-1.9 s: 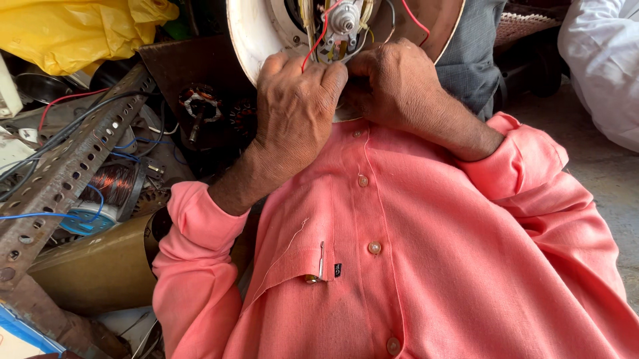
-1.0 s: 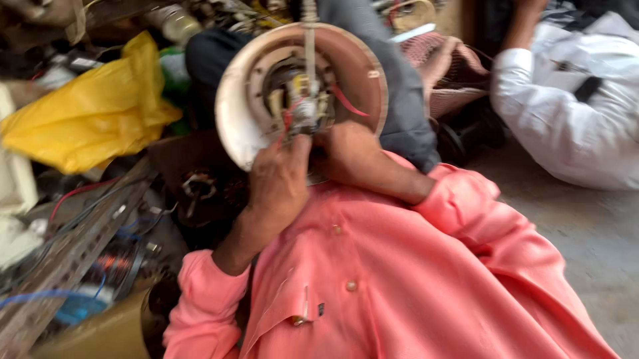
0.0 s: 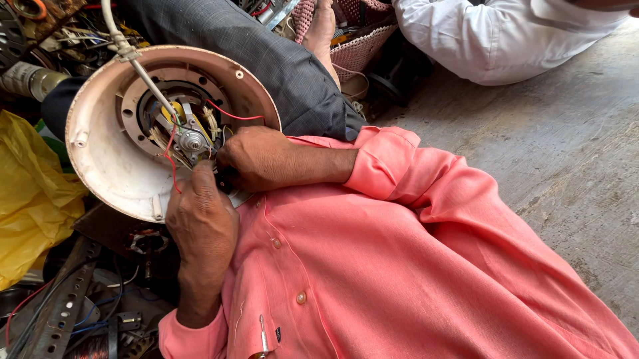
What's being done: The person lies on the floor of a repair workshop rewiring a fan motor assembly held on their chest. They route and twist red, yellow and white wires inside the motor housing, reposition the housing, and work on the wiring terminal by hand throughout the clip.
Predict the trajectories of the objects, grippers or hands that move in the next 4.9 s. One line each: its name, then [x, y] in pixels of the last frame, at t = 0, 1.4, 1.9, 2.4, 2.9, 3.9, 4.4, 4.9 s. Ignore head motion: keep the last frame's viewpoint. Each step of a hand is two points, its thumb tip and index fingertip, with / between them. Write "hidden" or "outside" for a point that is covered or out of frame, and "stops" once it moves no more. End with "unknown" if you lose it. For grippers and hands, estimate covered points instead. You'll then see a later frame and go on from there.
round cream motor housing with wiring: [177, 135] [188, 129] [194, 143] [196, 144] [200, 145] [188, 131] [200, 152] [200, 160]
left hand: [211, 188]/[203, 162] [210, 177]/[206, 160] [209, 180]/[196, 173] [213, 175]/[205, 171] [217, 183]/[212, 170] [217, 189]/[210, 184] [192, 188]/[188, 186] [175, 203]/[171, 212]
right hand: [230, 180]/[228, 173] [242, 170]/[223, 154] [229, 170]/[234, 160] [230, 145]/[241, 139] [230, 172]/[234, 160] [234, 180]/[229, 170] [266, 140]/[274, 108] unknown

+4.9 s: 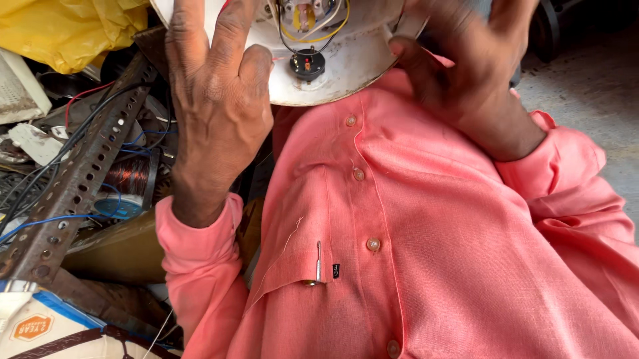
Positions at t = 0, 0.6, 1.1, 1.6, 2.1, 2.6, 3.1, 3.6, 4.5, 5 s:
round cream motor housing with wiring: [305, 15] [317, 16] [313, 15] [320, 12] [325, 15] [324, 18] [321, 19] [319, 7] outside outside
left hand: [255, 62]/[247, 72] [277, 45]/[269, 25] [298, 75]/[288, 64] [308, 96]/[316, 70] [270, 61]/[269, 63] [279, 59]/[275, 65] [279, 60]/[276, 61] [287, 62]/[288, 51] [325, 31]/[329, 8] [326, 30]/outside

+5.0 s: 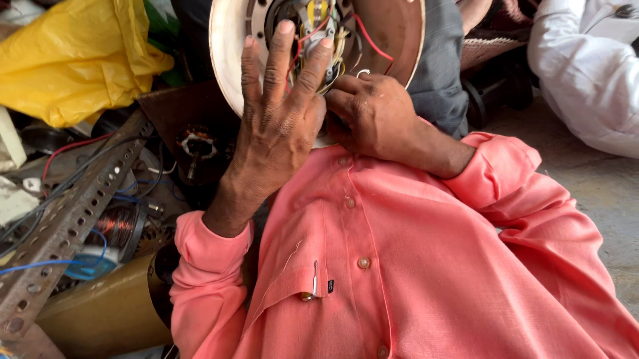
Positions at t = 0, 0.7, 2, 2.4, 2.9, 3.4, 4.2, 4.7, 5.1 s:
round cream motor housing with wiring: [318, 52] [307, 32] [322, 18] [325, 17] [324, 25] [315, 16] [319, 26] [315, 20] [315, 28]
left hand: [311, 98]/[315, 68] [302, 83]/[300, 75] [271, 9]/[261, 4] [277, 5]/outside [276, 14]/[264, 5] [268, 1]/outside [270, 13]/[259, 5] [267, 5]/outside [265, 15]/[253, 2]
right hand: [331, 127]/[334, 114] [321, 113]/[306, 100] [323, 83]/[320, 75] [339, 86]/[325, 75] [330, 94]/[332, 83] [329, 84]/[318, 70] [331, 101]/[323, 87] [328, 92]/[314, 77] [332, 105]/[324, 91]

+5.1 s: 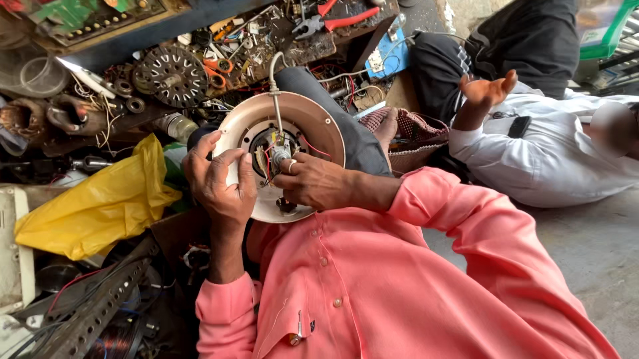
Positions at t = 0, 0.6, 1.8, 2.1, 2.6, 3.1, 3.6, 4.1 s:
right hand: [303, 206]/[296, 198] [353, 158]/[357, 133] [466, 89]/[455, 96] [347, 145]/[350, 137] [336, 168]/[341, 153] [339, 159]/[348, 141] [316, 172]/[318, 142] [348, 145]/[357, 129]

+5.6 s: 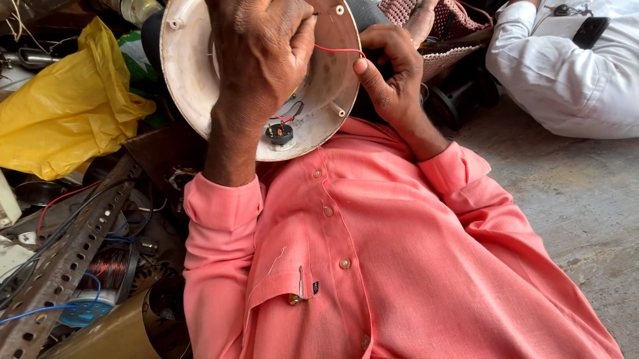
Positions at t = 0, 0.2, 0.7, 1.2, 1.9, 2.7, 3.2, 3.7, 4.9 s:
left hand: [306, 22]/[304, 20] [309, 31]/[302, 32] [320, 27]/[312, 31] [321, 31]/[309, 29] [311, 33]/[301, 31] [320, 31]/[308, 32] [308, 30]/[297, 32] [322, 36]/[305, 16] unknown
right hand: [355, 62]/[362, 44] [355, 49]/[381, 15] [333, 25]/[341, 15] outside [338, 53]/[339, 20] [335, 35]/[338, 27] [377, 5]/outside [371, 36]/[381, 14] [387, 62]/[395, 44]

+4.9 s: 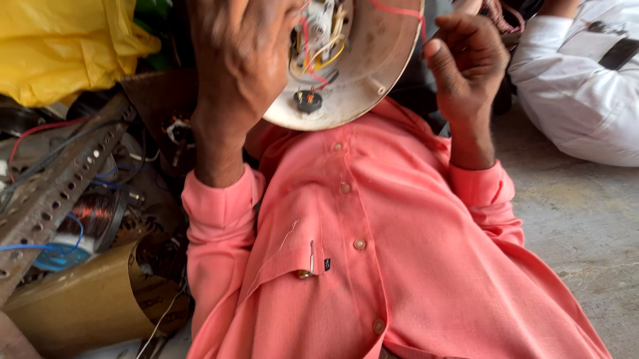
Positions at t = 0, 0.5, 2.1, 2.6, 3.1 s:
round cream motor housing with wiring: hidden [311, 16] [313, 23] [312, 30] [295, 30]
right hand: [429, 43]/[442, 25] [449, 18]/outside outside unknown

